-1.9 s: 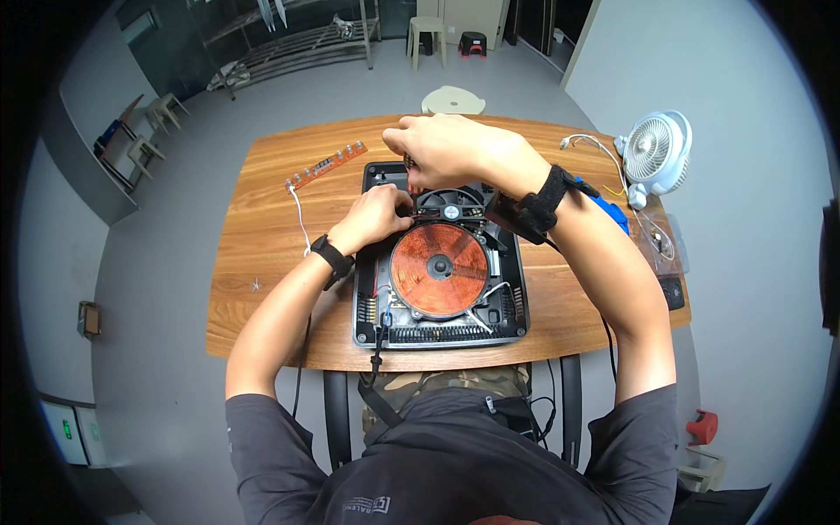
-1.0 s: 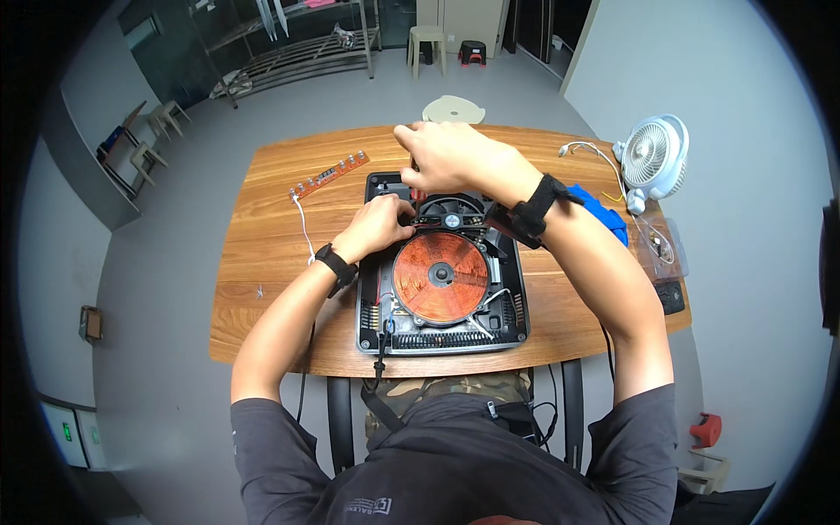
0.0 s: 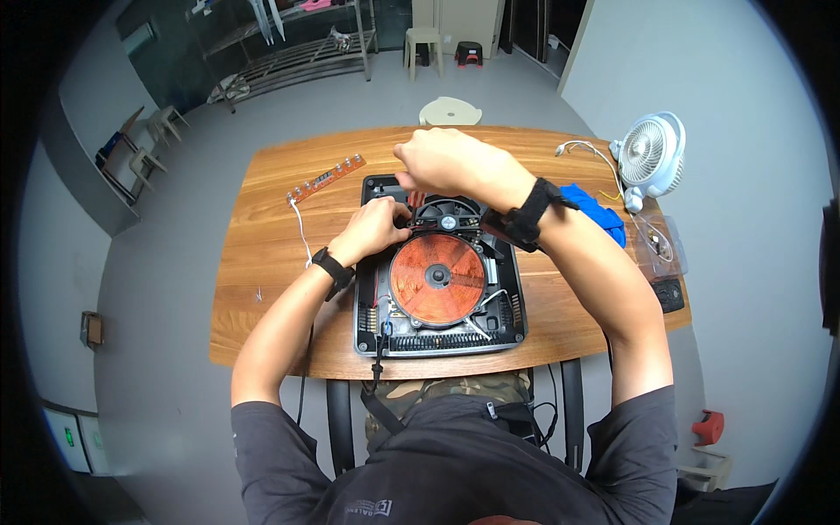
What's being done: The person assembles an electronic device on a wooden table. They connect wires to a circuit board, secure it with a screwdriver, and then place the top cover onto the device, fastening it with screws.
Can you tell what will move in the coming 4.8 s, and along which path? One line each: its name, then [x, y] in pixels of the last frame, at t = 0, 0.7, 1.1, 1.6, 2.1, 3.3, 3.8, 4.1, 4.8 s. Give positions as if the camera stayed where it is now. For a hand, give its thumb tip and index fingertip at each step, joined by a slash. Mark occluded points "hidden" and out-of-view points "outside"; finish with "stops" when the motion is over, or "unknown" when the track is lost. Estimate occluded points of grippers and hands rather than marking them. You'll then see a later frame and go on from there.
red-handled screwdriver: [416, 197] [415, 196] [414, 194] [415, 194] [417, 193] [413, 198] [412, 199] [413, 198] [555, 179]
right hand: [403, 179]/[409, 160] [405, 183]/[414, 160] [406, 182]/[408, 163] [412, 181]/[412, 162] [416, 192]/[414, 166] [399, 191]/[428, 190] [396, 189]/[433, 189] [400, 183]/[440, 184] [561, 174]/[580, 173]

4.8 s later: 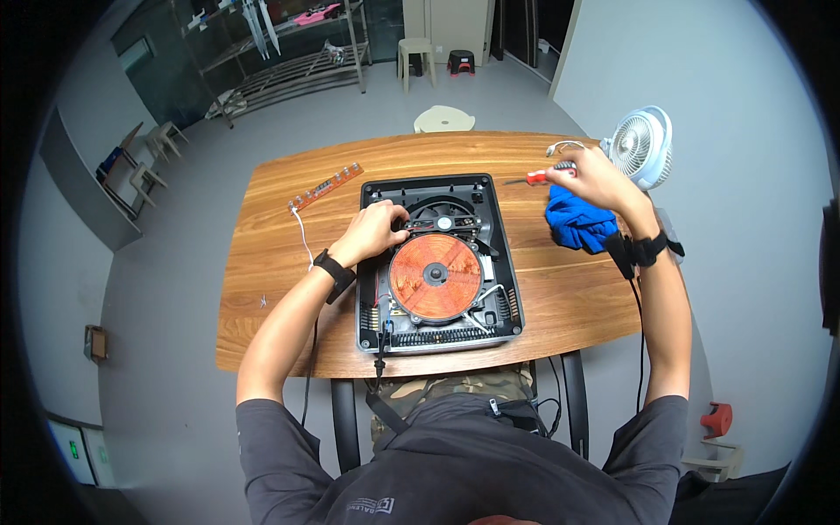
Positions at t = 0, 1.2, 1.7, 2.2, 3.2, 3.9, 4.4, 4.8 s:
red-handled screwdriver: [541, 176] [526, 218] [530, 223] [529, 218] [526, 207] stops
orange control circuit board with white cable: [325, 186] [325, 186] [325, 186] [325, 186] [327, 187] [315, 181] [357, 183] [434, 202]
left hand: [406, 234]/[404, 218] [314, 244]/[311, 236] [332, 247]/[327, 242] [362, 228]/[347, 221] [311, 209]/[306, 186] [295, 202]/[292, 192] [320, 203]/[323, 186] [401, 210]/[404, 196]
right hand: [545, 170]/[564, 168] [532, 236]/[551, 230] [527, 239]/[551, 237] [484, 207]/[508, 214] [491, 218]/[509, 231] [491, 215]/[508, 230] [485, 215]/[503, 229] [482, 216]/[494, 226]

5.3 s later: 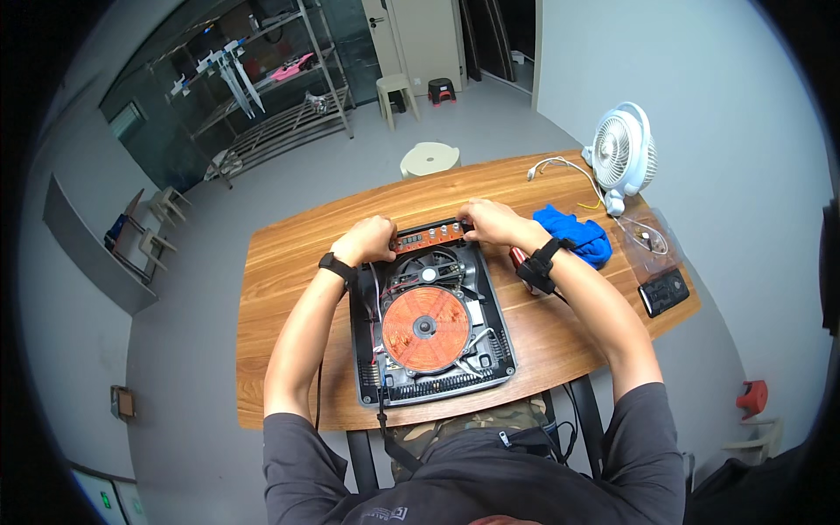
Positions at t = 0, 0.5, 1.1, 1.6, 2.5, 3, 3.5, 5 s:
left hand: [388, 254]/[389, 244] [388, 259]/[391, 244] [357, 270]/[360, 245] [365, 264]/[364, 248] [366, 265]/[361, 251] [365, 266]/[362, 250] [362, 272]/[363, 262] [377, 277]/[369, 263]

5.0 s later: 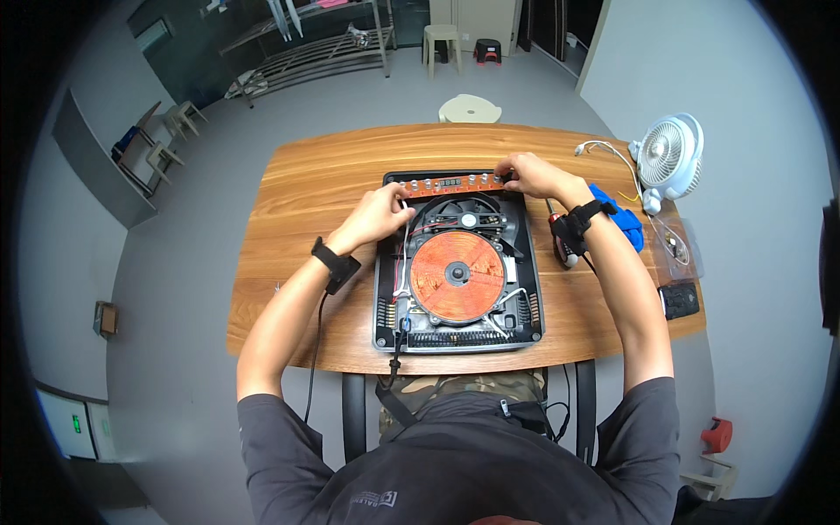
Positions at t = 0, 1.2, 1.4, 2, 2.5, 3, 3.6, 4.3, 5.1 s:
left hand: [411, 213]/[403, 197] [397, 231]/[395, 219] [396, 230]/[398, 221] [393, 232]/[404, 205] [395, 231]/[405, 207] [395, 231]/[404, 207] [394, 257]/[401, 231] stops

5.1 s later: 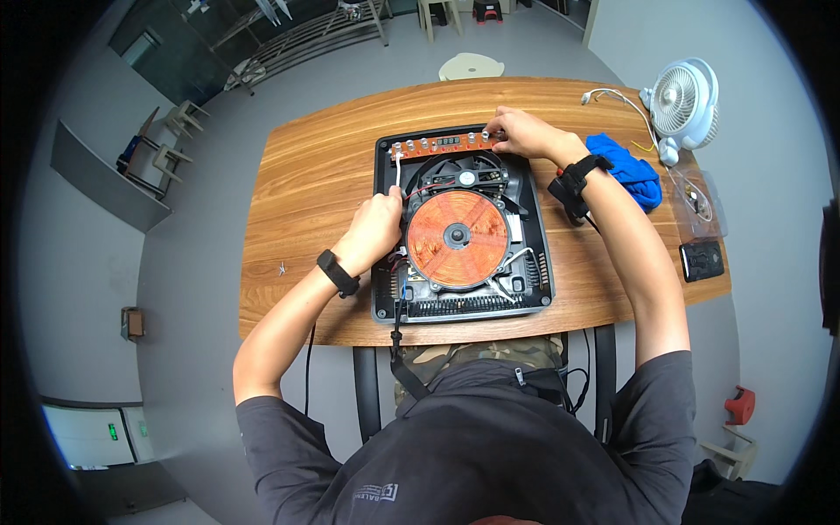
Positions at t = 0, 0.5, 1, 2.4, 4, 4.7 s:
left hand: [390, 224]/[392, 198] [392, 224]/[392, 193] [393, 223]/[395, 190] [404, 246]/[401, 240] [405, 246]/[402, 245] [411, 247]/[402, 249]

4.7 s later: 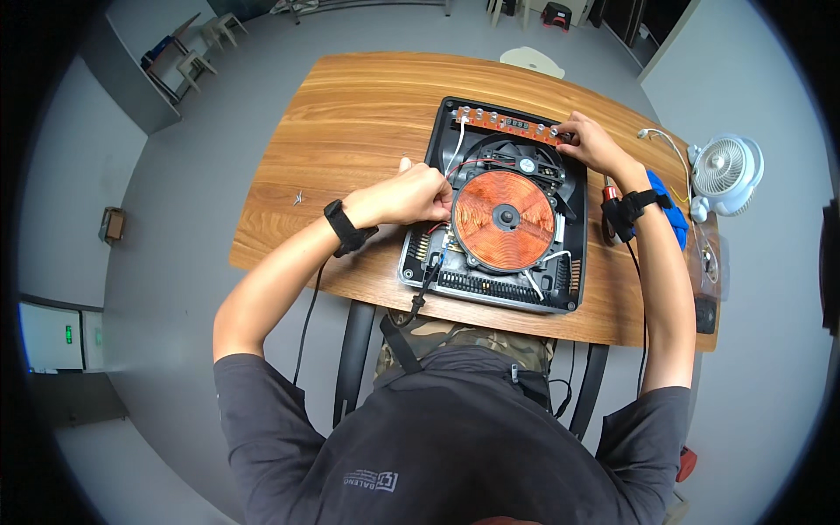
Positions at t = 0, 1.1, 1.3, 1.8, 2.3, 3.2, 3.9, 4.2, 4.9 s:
left hand: [448, 215]/[437, 214] [447, 218]/[437, 217] [447, 217]/[438, 217] [449, 217]/[441, 215] [450, 215]/[443, 212] [435, 136]/[441, 126] [435, 129]/[450, 119] [396, 142]/[398, 138] [399, 149]/[393, 148]

